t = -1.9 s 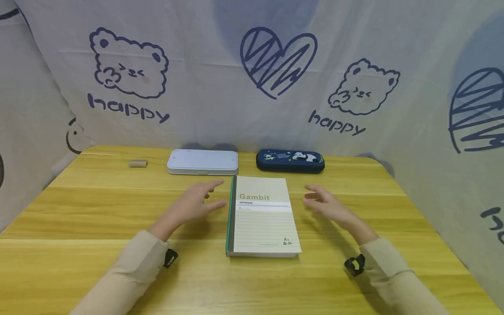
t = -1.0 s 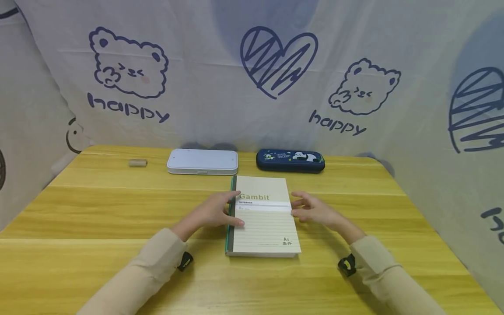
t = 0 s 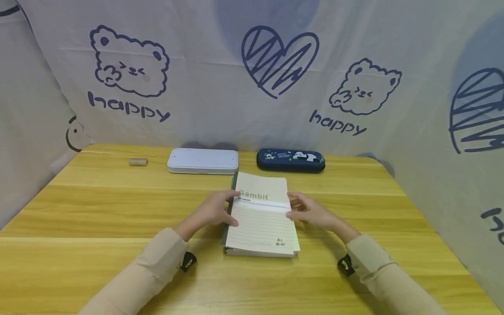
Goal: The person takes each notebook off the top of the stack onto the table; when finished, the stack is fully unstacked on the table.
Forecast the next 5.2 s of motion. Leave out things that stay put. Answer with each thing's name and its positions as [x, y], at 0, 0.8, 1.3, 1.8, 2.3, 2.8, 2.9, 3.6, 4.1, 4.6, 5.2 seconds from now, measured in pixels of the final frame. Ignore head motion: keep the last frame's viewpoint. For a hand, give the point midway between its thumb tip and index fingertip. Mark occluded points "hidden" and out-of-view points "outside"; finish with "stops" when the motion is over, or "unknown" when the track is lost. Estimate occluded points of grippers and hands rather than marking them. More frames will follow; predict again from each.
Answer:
beige Gambit notebook: [261, 210] [251, 204] [241, 198] [215, 191] [193, 192] [196, 204] [197, 205] [198, 209] [197, 211] stops
left hand: [239, 205] [231, 198] [220, 192] [194, 188] [174, 192] [178, 201] [179, 201] [182, 207] [175, 212] [181, 207] [206, 203]

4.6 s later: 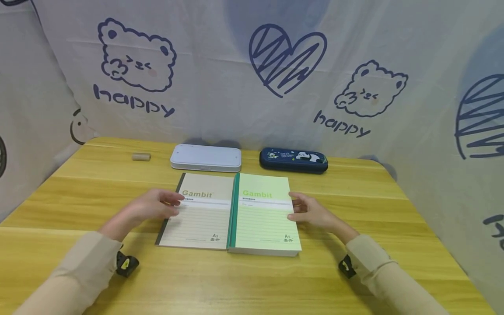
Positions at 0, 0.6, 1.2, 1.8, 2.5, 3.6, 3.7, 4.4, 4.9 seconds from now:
green Gambit notebook: [264, 211] [264, 211] [264, 211] [264, 211] [264, 211] [254, 210] [253, 209] [238, 206] [224, 201]
left hand: [185, 203] [209, 200] [236, 202] [242, 205] [245, 207] [236, 208] [235, 209] [220, 202] [206, 199]

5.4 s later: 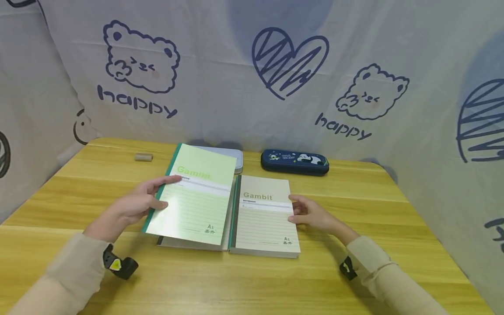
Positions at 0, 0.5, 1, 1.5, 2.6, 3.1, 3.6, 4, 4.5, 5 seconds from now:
green Gambit notebook: [194, 191] [159, 182] [141, 188] [133, 193] [138, 202] stops
left hand: [178, 190] [145, 184] [129, 186] [122, 190] [124, 200] [124, 201] [124, 201] [127, 195] [151, 191] [184, 187]

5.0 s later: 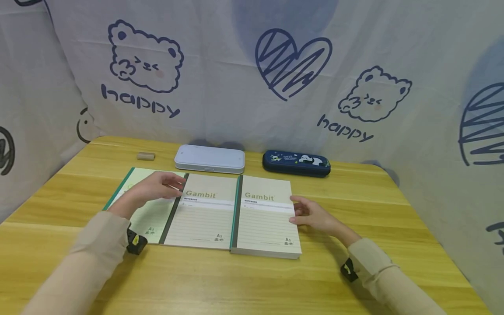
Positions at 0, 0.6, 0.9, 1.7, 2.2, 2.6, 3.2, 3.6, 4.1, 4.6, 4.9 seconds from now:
beige Gambit notebook: [266, 213] [266, 213] [266, 213] [266, 213] [266, 213] [265, 213] [264, 212] [261, 213] [256, 214] [252, 214] [250, 211]
left hand: [186, 186] [219, 194] [230, 198] [243, 203] [244, 207] [243, 207] [240, 207] [237, 208] [233, 209] [229, 207] [228, 206]

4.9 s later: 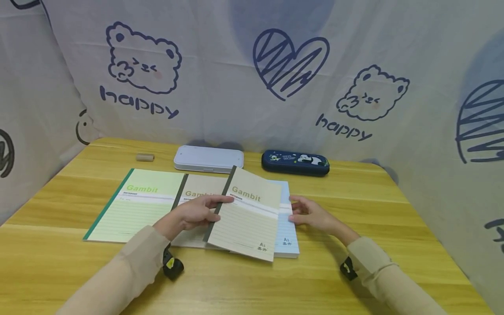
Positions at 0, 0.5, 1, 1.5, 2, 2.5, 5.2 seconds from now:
beige Gambit notebook: [249, 211] [243, 203] [226, 197] [202, 194] [175, 187] [145, 183] hidden
left hand: [228, 206] [220, 201] [203, 197] [180, 193] [155, 191] [128, 187] unknown

